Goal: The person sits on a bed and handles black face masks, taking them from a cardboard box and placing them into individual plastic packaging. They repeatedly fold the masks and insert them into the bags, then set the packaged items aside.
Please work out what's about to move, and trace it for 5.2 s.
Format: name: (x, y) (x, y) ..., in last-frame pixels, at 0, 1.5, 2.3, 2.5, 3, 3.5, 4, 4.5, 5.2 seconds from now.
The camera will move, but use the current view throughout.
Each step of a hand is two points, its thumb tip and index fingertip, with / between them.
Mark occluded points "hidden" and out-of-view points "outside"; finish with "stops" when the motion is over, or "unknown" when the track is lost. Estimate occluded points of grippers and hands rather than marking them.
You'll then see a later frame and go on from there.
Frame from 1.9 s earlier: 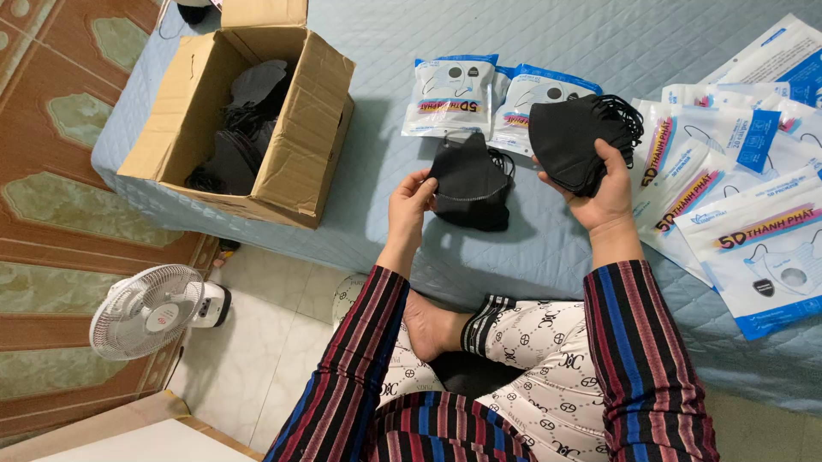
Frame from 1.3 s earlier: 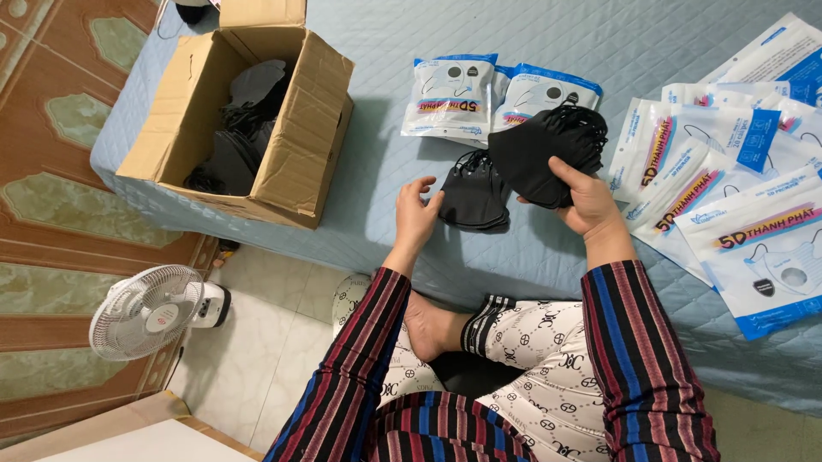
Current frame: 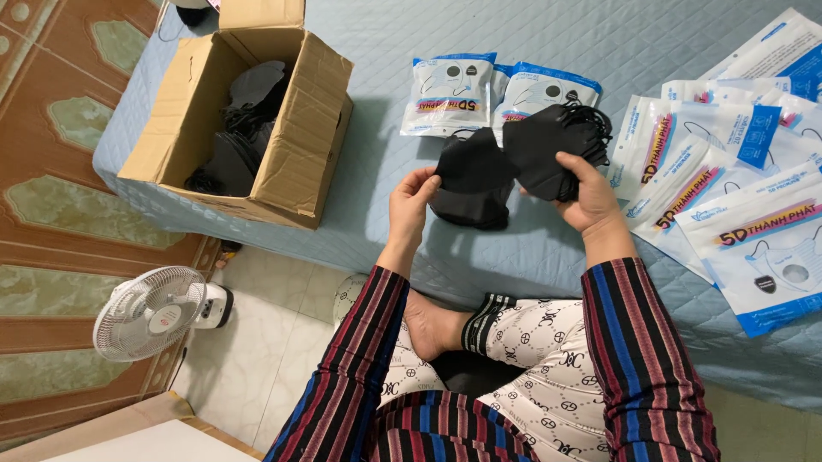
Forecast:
bunch of black face masks: (552, 150) (523, 164) (503, 184) (503, 185) (533, 165) (555, 144) (524, 161) (506, 184) (504, 179)
black face mask: (473, 162) (470, 193) hidden hidden hidden hidden hidden hidden hidden
black face mask: hidden hidden hidden hidden (482, 179) (469, 180) (469, 194) hidden hidden
left hand: (440, 177)/(437, 169) (444, 205)/(437, 191) (459, 195)/(452, 177) (459, 194)/(453, 187) (449, 193)/(448, 183) (436, 195)/(429, 179) (436, 202)/(422, 188) (466, 196)/(458, 172) (452, 187)/(450, 185)
right hand: (551, 151)/(546, 136) (524, 182)/(521, 162) (508, 204)/(502, 181) (508, 204)/(503, 182) (516, 187)/(515, 167) (570, 143)/(551, 139) (533, 171)/(527, 158) (511, 199)/(506, 177) (514, 194)/(509, 178)

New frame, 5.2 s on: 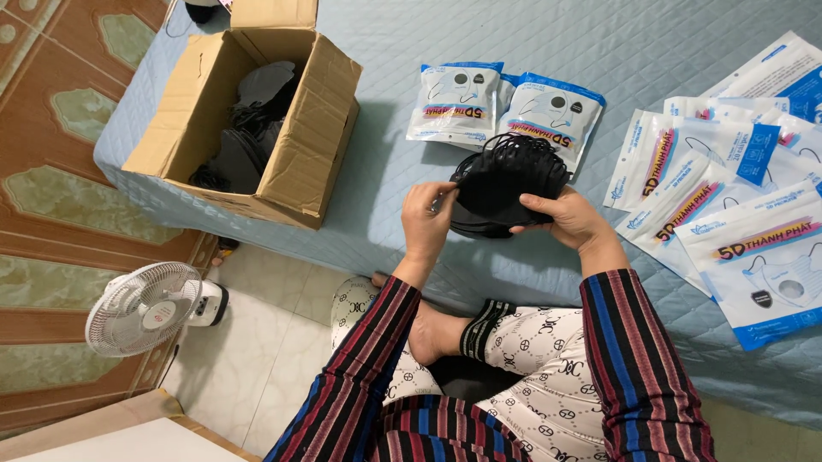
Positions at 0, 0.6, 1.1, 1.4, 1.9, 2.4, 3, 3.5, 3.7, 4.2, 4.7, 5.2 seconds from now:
bunch of black face masks: (509, 184) (554, 150) (552, 152) (527, 166) (509, 181) (531, 174) (587, 144) (519, 170) (505, 182) (503, 186) (503, 187) (551, 153)
black face mask: hidden (451, 145) (475, 196) (473, 201) hidden hidden hidden hidden hidden hidden hidden hidden
black face mask: hidden hidden hidden hidden hidden (485, 184) (472, 179) (473, 204) hidden hidden hidden hidden
left hand: (457, 190)/(456, 188) (417, 169)/(415, 163) (444, 203)/(441, 196) (445, 194)/(437, 180) (461, 197)/(453, 176) (453, 197)/(451, 189) (440, 190)/(435, 182) (448, 199)/(442, 182) (452, 202)/(449, 177) (458, 203)/(453, 182) (461, 204)/(457, 195) (435, 191)/(431, 184)
right hand: (519, 199)/(514, 183) (552, 167)/(562, 154) (552, 167)/(559, 153) (537, 177)/(534, 164) (515, 199)/(513, 180) (519, 191)/(519, 175) (590, 147)/(591, 146) (532, 177)/(527, 170) (518, 191)/(512, 182) (511, 197)/(508, 185) (511, 198)/(506, 187) (557, 155)/(555, 155)

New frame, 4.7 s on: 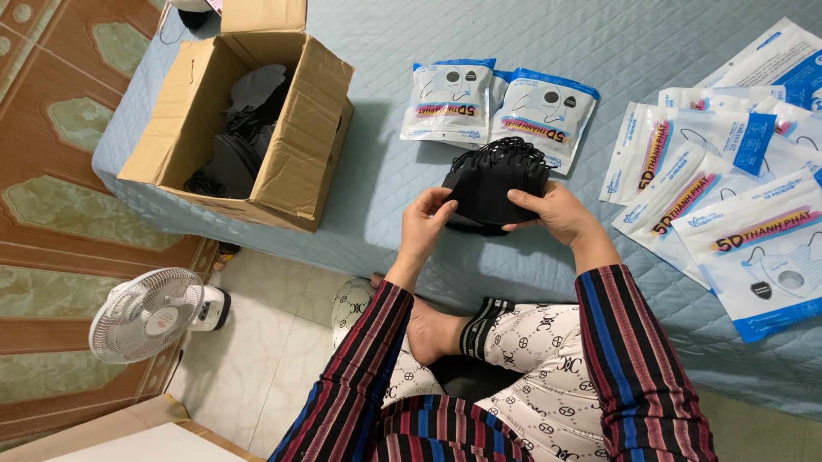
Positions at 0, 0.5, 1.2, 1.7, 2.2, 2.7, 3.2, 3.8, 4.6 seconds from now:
bunch of black face masks: (498, 184) (545, 148) (531, 154) (505, 176) (525, 166) (549, 153) (485, 204) (475, 223) (528, 171)
black face mask: hidden (459, 171) (471, 195) hidden hidden hidden hidden hidden hidden
black face mask: hidden hidden hidden hidden (487, 173) (458, 188) hidden hidden hidden
left hand: (456, 202)/(453, 193) (430, 189)/(426, 183) (442, 205)/(430, 186) (462, 193)/(455, 168) (464, 188)/(462, 181) (425, 202)/(422, 192) (442, 209)/(437, 186) (436, 233)/(434, 212) (377, 183)/(376, 169)
right hand: (506, 194)/(501, 184) (551, 151)/(549, 150) (555, 150)/(540, 153) (517, 175)/(505, 175) (526, 168)/(519, 166) (587, 148)/(563, 151) (516, 197)/(499, 203) (490, 222)/(482, 228) (578, 159)/(547, 164)

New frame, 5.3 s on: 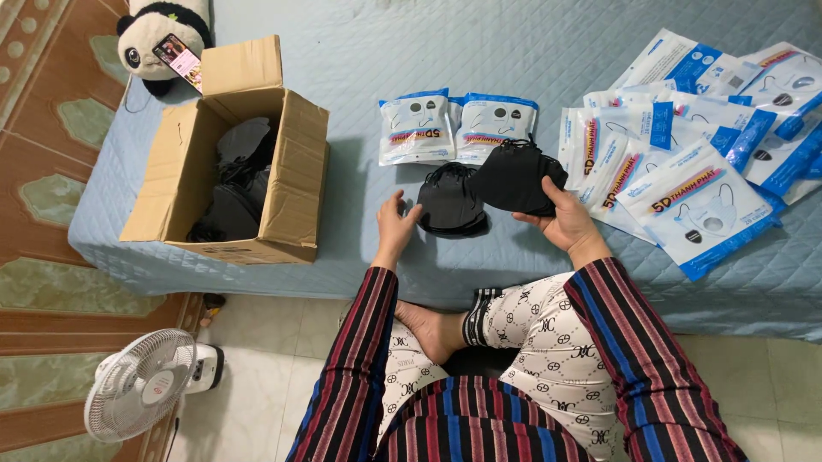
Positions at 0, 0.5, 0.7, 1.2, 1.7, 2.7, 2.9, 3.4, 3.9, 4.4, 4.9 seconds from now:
bunch of black face masks: (516, 177) (502, 185) (497, 187) (502, 190) (520, 181) (493, 195) (493, 197) (513, 191) (526, 174) (496, 193) (498, 193)
black face mask: hidden hidden hidden hidden hidden hidden hidden (473, 190) (457, 204) (455, 208) hidden
left hand: (422, 208)/(403, 192) (453, 215)/(427, 185) (445, 203)/(428, 182) (467, 205)/(456, 188) (439, 195)/(439, 184) (446, 204)/(444, 191) (457, 210)/(450, 196) (439, 203)/(438, 189) (428, 217)/(426, 204) (443, 212)/(439, 193) (465, 216)/(455, 204)
right hand: (545, 174)/(530, 177) (525, 184)/(513, 183) (519, 189)/(509, 185) (515, 193)/(509, 186) (524, 187)/(521, 184) (512, 197)/(502, 194) (507, 200)/(499, 197) (516, 192)/(508, 190) (557, 170)/(539, 170) (516, 190)/(502, 196) (508, 196)/(502, 197)

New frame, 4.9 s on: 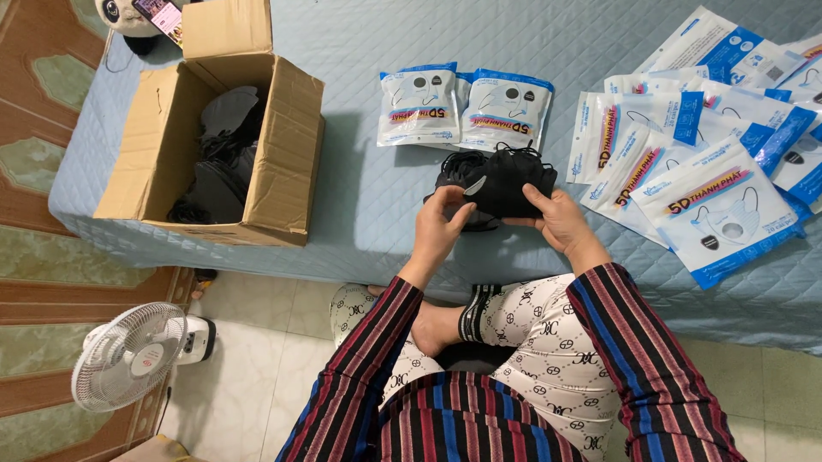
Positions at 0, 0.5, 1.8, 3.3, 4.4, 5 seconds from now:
bunch of black face masks: (511, 182) (531, 177) (508, 183) (500, 186) (532, 169) (505, 185)
black face mask: hidden hidden hidden hidden (455, 172) (458, 196)
left hand: (474, 205)/(464, 191) (453, 194)/(452, 181) (470, 207)/(462, 189) (459, 194)/(450, 175) (420, 188)/(419, 177) (439, 190)/(437, 177)
right hand: (523, 185)/(515, 186) (541, 176)/(532, 180) (518, 186)/(509, 183) (525, 183)/(508, 187) (558, 163)/(543, 168) (521, 184)/(514, 186)

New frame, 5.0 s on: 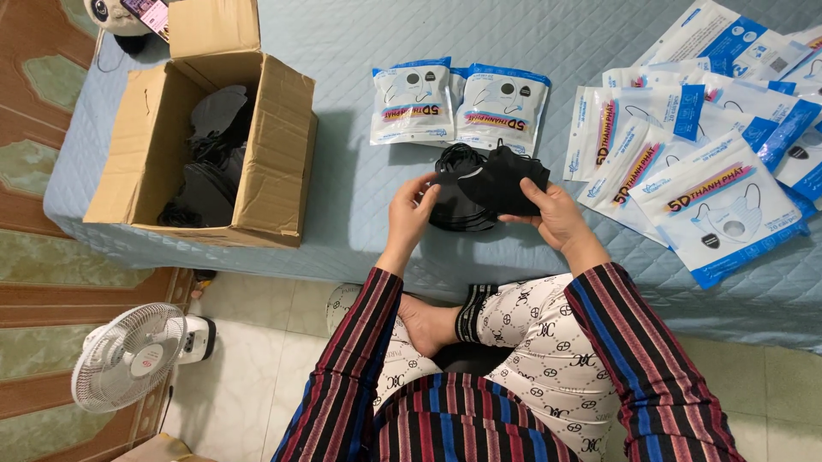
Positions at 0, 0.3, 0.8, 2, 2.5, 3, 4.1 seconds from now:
bunch of black face masks: (505, 181) (499, 184) (528, 174) (479, 199) hidden hidden hidden
stack of black face masks: (460, 196) (460, 196) (460, 196) (460, 196) (460, 196) (448, 198) (476, 206)
left hand: (438, 187)/(435, 174) (462, 199)/(457, 179) (424, 176)/(421, 163) (452, 195)/(453, 186) (425, 200)/(421, 187) (449, 205)/(428, 197) (467, 210)/(460, 201)
right hand: (521, 180)/(514, 182) (515, 184)/(505, 183) (538, 171)/(531, 168) (500, 200)/(493, 180) (512, 186)/(510, 177) (491, 223)/(498, 190) (492, 210)/(498, 201)

